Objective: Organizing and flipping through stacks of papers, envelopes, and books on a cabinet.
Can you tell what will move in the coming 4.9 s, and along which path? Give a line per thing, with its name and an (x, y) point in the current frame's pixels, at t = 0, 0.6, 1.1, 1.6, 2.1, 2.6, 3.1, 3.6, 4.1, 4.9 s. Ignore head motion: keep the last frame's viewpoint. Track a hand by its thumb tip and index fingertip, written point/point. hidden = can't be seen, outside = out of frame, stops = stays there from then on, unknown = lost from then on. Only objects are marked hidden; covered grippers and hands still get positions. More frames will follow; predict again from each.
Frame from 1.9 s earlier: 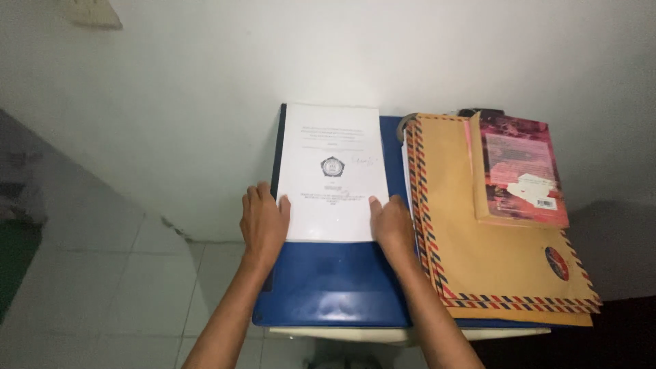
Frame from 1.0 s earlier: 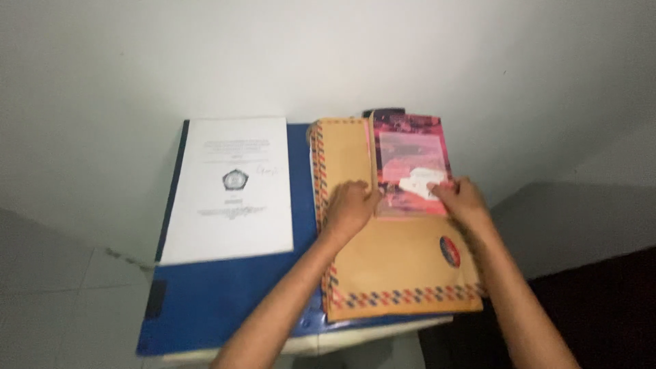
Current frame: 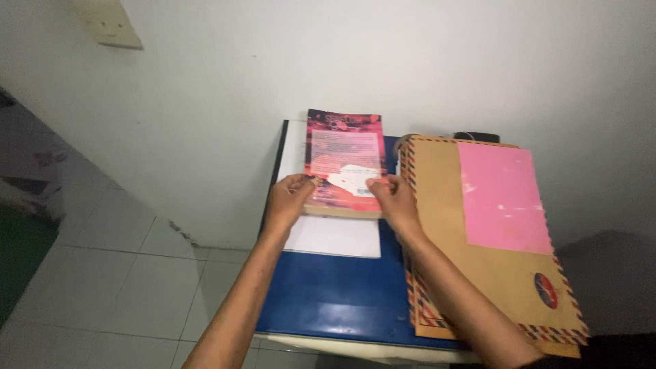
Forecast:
pink and red paperback book: (344, 163) (313, 159) (316, 156) (290, 154) stops
thin pink booklet: (502, 197) (502, 197) (502, 197) (502, 197) (513, 198) (497, 187) (313, 171) (291, 160) (295, 159) (298, 159)
left hand: (316, 180)/(308, 177) (279, 177)/(275, 172) (277, 173)/(275, 171) (390, 201)/(386, 187) (451, 222)/(444, 208) (436, 208)/(433, 202) (287, 182)/(285, 176) (277, 186)/(262, 170) (277, 187)/(263, 171) (379, 226)/(376, 211)
right hand: (369, 183)/(383, 181) (318, 215)/(335, 177) (324, 213)/(345, 173) (449, 205)/(447, 194) (494, 238)/(522, 220) (486, 227)/(508, 211) (333, 213)/(364, 174) (304, 206)/(332, 179) (310, 208)/(333, 182) (462, 225)/(479, 213)

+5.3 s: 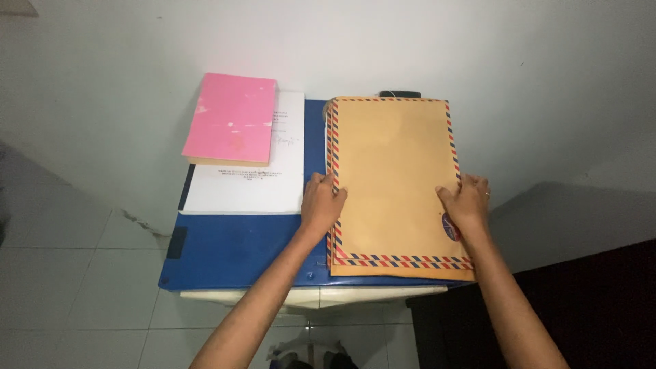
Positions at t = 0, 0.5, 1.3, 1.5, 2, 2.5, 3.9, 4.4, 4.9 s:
tan airmail envelope with oval logo: (398, 176) (397, 185) (261, 158) (259, 155) (266, 150) (264, 156) (264, 156) (264, 156) hidden
tan airmail envelope with oval logo: hidden hidden (399, 178) (399, 178) (399, 178) (399, 178) (415, 172) (302, 161) (263, 157)
left hand: (345, 189)/(333, 177) (338, 185)/(330, 178) (194, 160)/(192, 142) (193, 160)/(193, 144) (200, 157)/(201, 141) (274, 162)/(280, 147) (349, 182)/(343, 171) (238, 163)/(234, 149) (205, 161)/(201, 149)
right hand: (439, 192)/(462, 181) (467, 189)/(468, 174) (336, 156)/(336, 146) (331, 156)/(332, 143) (332, 154)/(335, 141) (379, 167)/(383, 157) (486, 167)/(487, 165) (378, 149)/(378, 146) (337, 146)/(340, 141)

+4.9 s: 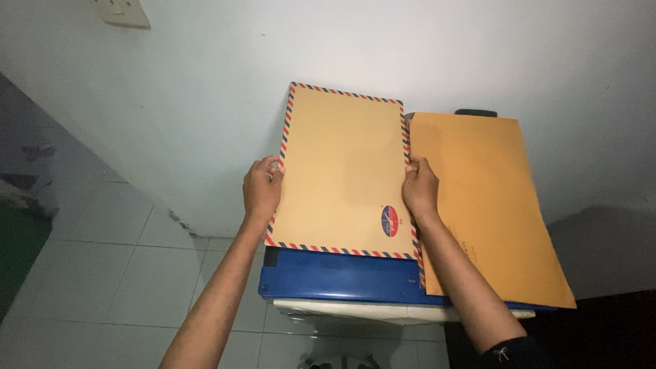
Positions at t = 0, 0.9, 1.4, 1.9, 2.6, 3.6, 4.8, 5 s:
plain orange envelope: (479, 203) (479, 203) (479, 203) (472, 203) (462, 174) (340, 171) (317, 167) (317, 167)
left hand: (281, 170)/(277, 158) (331, 176)/(326, 158) (415, 209)/(412, 202) (417, 204)/(406, 203) (419, 170)/(416, 153) (286, 166)/(285, 160) (416, 211)/(408, 204) (416, 211)/(409, 206)
right hand: (410, 163)/(410, 158) (440, 173)/(441, 172) (497, 207)/(517, 193) (496, 208)/(522, 194) (502, 197)/(504, 195) (399, 189)/(397, 183) (503, 214)/(529, 203) (505, 217)/(527, 205)

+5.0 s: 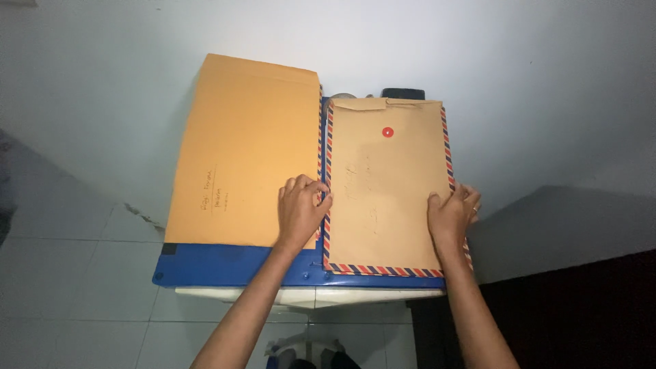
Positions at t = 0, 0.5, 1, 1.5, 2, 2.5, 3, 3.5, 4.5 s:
airmail envelope with red button: (387, 183) (388, 182) (348, 156) (253, 154) (256, 152) (253, 152) (253, 152) (253, 152) hidden
tan airmail envelope with oval logo: hidden hidden (390, 183) (390, 183) (390, 183) (390, 183) (390, 183) (389, 185) (266, 151)
left hand: (330, 196)/(324, 191) (329, 191)/(326, 189) (277, 173)/(278, 170) (188, 160)/(190, 156) (191, 161)/(192, 157) (252, 176)/(255, 162) (335, 193)/(329, 177) (330, 188)/(320, 167) (197, 154)/(198, 145)
right hand: (434, 198)/(457, 185) (451, 198)/(456, 194) (425, 175)/(427, 173) (332, 158)/(335, 156) (328, 160)/(332, 147) (364, 168)/(364, 161) (434, 193)/(453, 186) (447, 191)/(455, 186) (340, 154)/(345, 146)

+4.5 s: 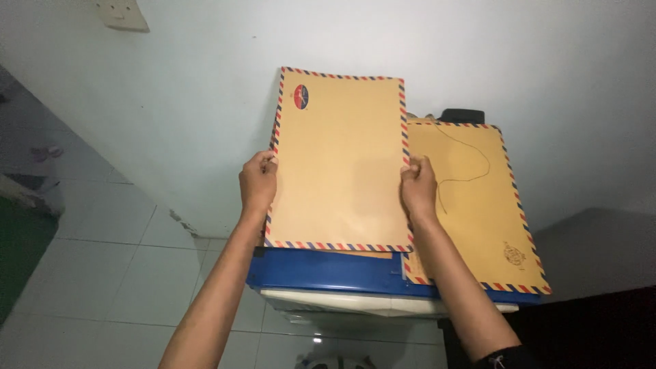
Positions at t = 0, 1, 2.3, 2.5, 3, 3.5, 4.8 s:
yellow airmail envelope with string: (466, 202) (466, 202) (472, 205) (485, 200) (409, 173) (335, 173) (322, 255)
left hand: (273, 161)/(273, 152) (302, 159)/(298, 146) (402, 205)/(397, 204) (410, 204)/(405, 193) (334, 175)/(332, 168) (274, 173)/(272, 165) (399, 216)/(399, 207)
right hand: (406, 167)/(410, 159) (415, 176)/(414, 168) (527, 212)/(523, 213) (542, 208)/(536, 211) (477, 183)/(472, 182) (398, 175)/(407, 158) (505, 214)/(521, 204)

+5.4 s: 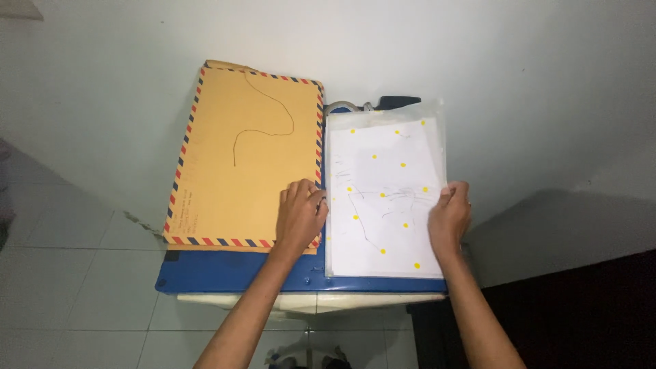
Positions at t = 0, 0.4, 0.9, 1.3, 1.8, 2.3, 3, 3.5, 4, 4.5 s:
yellow-dotted plastic sleeve with paper: (384, 192) (396, 179) (285, 157) (241, 159) (242, 155) (243, 157) (243, 157) (243, 157) (243, 157) hidden
stack of white paper: hidden hidden (329, 198) (329, 198) (329, 198) (329, 198) (381, 193) (389, 199) (310, 153) (236, 143)
left hand: (322, 202)/(322, 193) (328, 200)/(324, 192) (226, 160)/(228, 159) (187, 163)/(188, 164) (186, 158)/(183, 158) (284, 192)/(291, 172) (307, 192)/(308, 179) (306, 192)/(305, 180) (282, 164)/(284, 158) (197, 155)/(195, 149)
right hand: (445, 189)/(447, 189) (470, 186)/(471, 186) (374, 155)/(379, 151) (318, 162)/(320, 156) (317, 159)/(317, 153) (395, 177)/(399, 168) (417, 192)/(440, 192) (437, 187)/(439, 183) (414, 157)/(413, 153) (318, 150)/(318, 143)

